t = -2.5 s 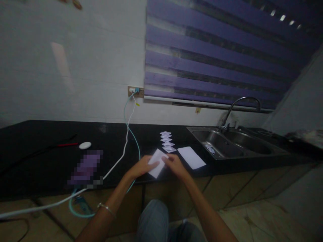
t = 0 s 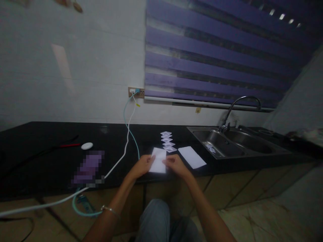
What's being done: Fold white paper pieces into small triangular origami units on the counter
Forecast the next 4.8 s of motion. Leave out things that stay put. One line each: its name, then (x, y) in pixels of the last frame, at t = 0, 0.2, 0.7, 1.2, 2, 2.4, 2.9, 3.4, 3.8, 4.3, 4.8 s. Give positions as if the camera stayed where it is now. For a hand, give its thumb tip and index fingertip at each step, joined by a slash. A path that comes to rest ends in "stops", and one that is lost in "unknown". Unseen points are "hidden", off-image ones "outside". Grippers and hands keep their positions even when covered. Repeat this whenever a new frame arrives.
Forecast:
white folding paper: (158, 161) (159, 161) (157, 163) (157, 164) (158, 161) (160, 162) (160, 162) (159, 162) (159, 168) (161, 166) (161, 164)
left hand: (157, 156)/(157, 165) (157, 156)/(157, 163) (154, 153)/(155, 160) (153, 152)/(153, 158) (153, 160)/(157, 157) (153, 157)/(157, 155) (157, 158)/(157, 166) (158, 159)/(158, 164) (158, 161)/(156, 168) (158, 161)/(153, 172) (158, 161)/(155, 170)
right hand: (164, 161)/(167, 167) (163, 161)/(167, 168) (162, 163)/(166, 169) (162, 164)/(166, 169) (164, 160)/(162, 160) (165, 159)/(162, 156) (166, 155)/(162, 152) (163, 161)/(162, 158) (161, 162)/(160, 163) stops

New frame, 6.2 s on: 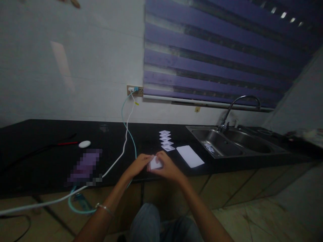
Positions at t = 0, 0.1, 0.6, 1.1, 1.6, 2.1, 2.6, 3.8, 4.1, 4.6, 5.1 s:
left hand: (154, 156)/(154, 165) (154, 156)/(155, 164) (155, 156)/(154, 166) (156, 160)/(158, 161) (156, 160)/(159, 160) (156, 158)/(156, 158) (155, 159)/(158, 157) (154, 159)/(156, 159) (155, 161)/(156, 162) (154, 157)/(152, 162) (154, 157)/(154, 159)
right hand: (153, 171)/(157, 164) (152, 172)/(157, 164) (160, 158)/(157, 157) (163, 156)/(160, 155) (163, 155)/(161, 155) (164, 154)/(162, 156) (164, 155)/(162, 156) (157, 160)/(159, 156) (157, 160)/(160, 159) (156, 165)/(157, 157) (158, 160)/(158, 156)

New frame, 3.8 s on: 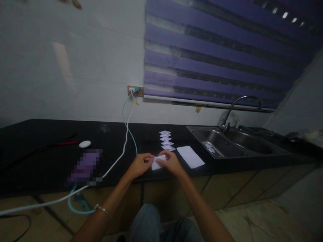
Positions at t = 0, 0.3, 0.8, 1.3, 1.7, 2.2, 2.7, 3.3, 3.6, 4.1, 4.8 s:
left hand: (155, 159)/(157, 160) (156, 161)/(157, 162) (154, 158)/(152, 163) (155, 158)/(155, 160) (157, 161)/(156, 165) (155, 159)/(153, 167) (153, 155)/(155, 160) (154, 158)/(154, 154) (156, 160)/(156, 155) (156, 159)/(155, 165) (154, 158)/(154, 164)

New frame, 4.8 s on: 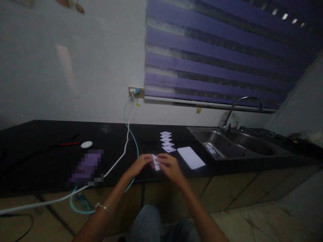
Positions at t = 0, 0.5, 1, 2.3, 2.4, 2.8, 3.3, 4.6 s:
white folding paper: (156, 163) (156, 163) (157, 165) (158, 168) (159, 166) (156, 161) (156, 161) (155, 171)
left hand: (154, 158)/(155, 164) (153, 156)/(154, 163) (155, 157)/(154, 164) (157, 162)/(154, 169) (158, 163)/(154, 171) (154, 155)/(152, 166) (154, 155)/(158, 158) (158, 164)/(157, 170)
right hand: (161, 164)/(155, 160) (160, 164)/(155, 160) (159, 162)/(157, 156) (158, 162)/(158, 165) (159, 161)/(158, 164) (160, 161)/(159, 159) (159, 162)/(159, 160) (161, 163)/(161, 162)

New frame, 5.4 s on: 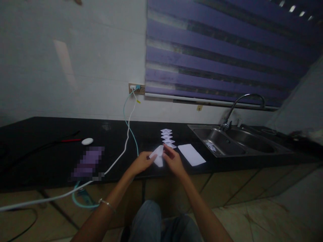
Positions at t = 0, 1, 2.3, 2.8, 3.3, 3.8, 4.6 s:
white folding paper: (158, 156) (160, 163) (159, 166) (156, 161) (159, 163) (155, 153) (155, 153)
left hand: (158, 155)/(158, 160) (160, 162)/(161, 165) (158, 164)/(157, 169) (157, 160)/(157, 164) (158, 160)/(159, 163) (155, 153)/(155, 157) (156, 154)/(156, 158)
right hand: (164, 154)/(163, 144) (163, 154)/(164, 154) (161, 153)/(159, 157) (161, 157)/(157, 150) (161, 154)/(159, 155) (159, 160)/(157, 150) (156, 162)/(159, 149)

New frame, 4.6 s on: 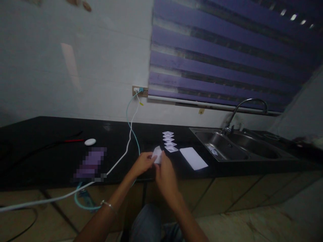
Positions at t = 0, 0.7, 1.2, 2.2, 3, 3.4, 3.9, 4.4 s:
white folding paper: (157, 155) (159, 157) (159, 157) (160, 164) stops
left hand: (157, 157)/(157, 161) (158, 157)/(159, 159) (159, 158)/(159, 162) (159, 159)/(159, 158) (160, 165)/(159, 165) (159, 161)/(160, 162) (159, 162)/(161, 160) (159, 164)/(161, 162)
right hand: (158, 165)/(160, 152) (162, 163)/(165, 151) (163, 159)/(166, 155) (163, 162)/(161, 159) (165, 164)/(165, 162) (168, 162)/(167, 161) (169, 161)/(167, 159) (168, 164)/(166, 162)

